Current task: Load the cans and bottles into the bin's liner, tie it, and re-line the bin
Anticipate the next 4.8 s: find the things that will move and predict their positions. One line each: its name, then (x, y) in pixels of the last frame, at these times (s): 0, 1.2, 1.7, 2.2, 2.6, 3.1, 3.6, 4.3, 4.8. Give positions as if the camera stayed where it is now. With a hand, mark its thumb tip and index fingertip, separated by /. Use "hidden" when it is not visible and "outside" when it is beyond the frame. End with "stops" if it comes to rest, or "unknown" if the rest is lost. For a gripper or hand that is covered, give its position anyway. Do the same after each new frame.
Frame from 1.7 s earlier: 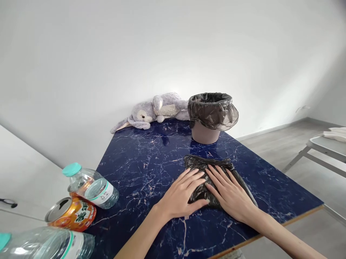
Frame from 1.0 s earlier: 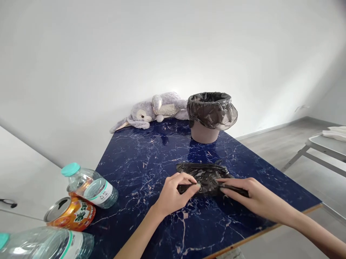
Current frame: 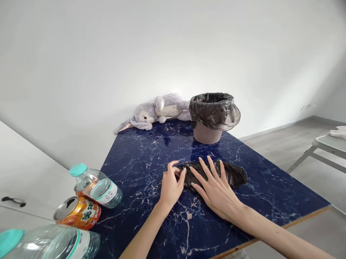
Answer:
folded black trash bag: (212, 175) (233, 154) (231, 151) stops
left hand: (185, 169)/(180, 163) (179, 168)/(179, 169) (180, 167)/(179, 167) (174, 164)/(174, 162) (171, 162)/(173, 162) (167, 159)/(170, 162) (165, 159)/(165, 160) (166, 157)/(167, 165) (166, 157)/(167, 166)
right hand: (195, 184)/(190, 167) (218, 163)/(213, 152) (201, 169)/(193, 166) (178, 163)/(174, 167) (176, 162)/(174, 166) (176, 159)/(173, 163) (176, 160)/(173, 164) (171, 143)/(165, 144) (188, 118)/(183, 116)

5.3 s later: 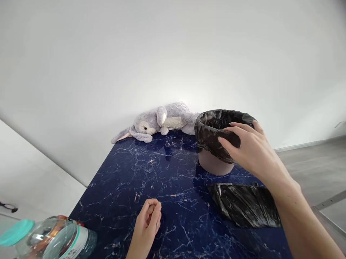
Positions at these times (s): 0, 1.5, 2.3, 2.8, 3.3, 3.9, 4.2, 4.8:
small gray trash bin: (220, 147) (165, 221) outside stops
black bin liner: (223, 132) (163, 212) hidden hidden hidden hidden hidden hidden
clear bottle with teal cap: outside outside outside outside hidden (139, 246) outside outside
clear bottle with teal cap: (54, 240) (54, 240) (54, 240) (54, 240) (54, 240) (54, 240) (54, 240) outside
right hand: (220, 136)/(221, 131) outside/(188, 237) unknown

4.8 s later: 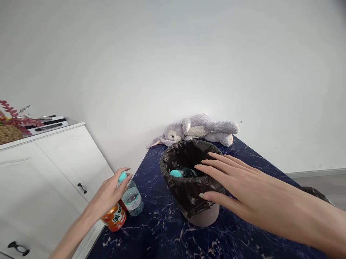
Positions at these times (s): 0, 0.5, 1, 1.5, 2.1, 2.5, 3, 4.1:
clear bottle with teal cap: (131, 196) (156, 148) (194, 174) (194, 174) (194, 174) (194, 174) hidden hidden
orange soda can: (114, 217) (114, 217) (114, 217) (114, 217) (114, 217) (114, 217) (114, 217) (160, 152)
orange soda can: (122, 195) (122, 195) (122, 195) (122, 195) (130, 189) (152, 149) (186, 168) (186, 168)
left hand: (131, 174)/(130, 170) (142, 144)/(139, 135) (177, 156)/(179, 144) (125, 176)/(119, 169) (132, 182)/(127, 173) (145, 155)/(128, 133) (143, 170)/(138, 156) (158, 156)/(146, 137)
right hand: (207, 203)/(195, 168) (208, 197)/(196, 160) (213, 191)/(201, 153) (210, 197)/(198, 161) (210, 199)/(198, 162) stops

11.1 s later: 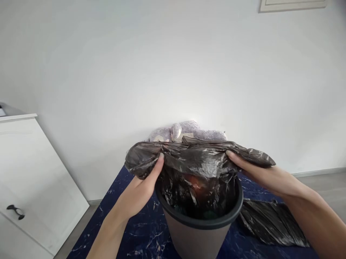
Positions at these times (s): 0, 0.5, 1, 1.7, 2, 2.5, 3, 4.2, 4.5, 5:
black bin liner: (199, 173) (200, 176) (205, 190) (204, 194) (200, 195) (206, 195) (210, 196) (203, 198) (202, 196) (184, 179)
left hand: (161, 167)/(159, 153) (147, 145)/(167, 147) (163, 157)/(161, 195) (183, 175)/(174, 201) (186, 175)/(185, 199) (186, 175)/(190, 200) (192, 178)/(204, 195) (190, 178)/(205, 174) (189, 184)/(192, 157) (244, 228)/(251, 200)
right hand: (226, 158)/(220, 152) (249, 134)/(229, 140) (257, 156)/(230, 163) (251, 200)/(235, 215) (226, 201)/(213, 209) (259, 154)/(230, 173) (226, 149)/(221, 168) (205, 174)/(197, 151) (188, 212)/(190, 153) unknown

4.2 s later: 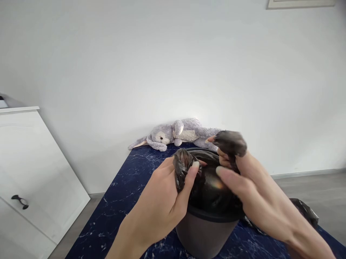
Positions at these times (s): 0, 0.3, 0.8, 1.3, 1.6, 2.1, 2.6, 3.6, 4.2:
black bin liner: (210, 186) (210, 182) (193, 168) (215, 195) (218, 196) (220, 191) (216, 191) (216, 188) (214, 195)
left hand: (198, 167)/(211, 165) (198, 171)/(201, 146) (250, 208)/(256, 185) (246, 239)/(194, 150) (227, 218)/(199, 168) (197, 192)/(205, 203) (190, 182)/(201, 182) (195, 178)/(202, 179) (207, 168)/(209, 200)
right hand: (212, 163)/(203, 143) (194, 199)/(198, 144) unknown

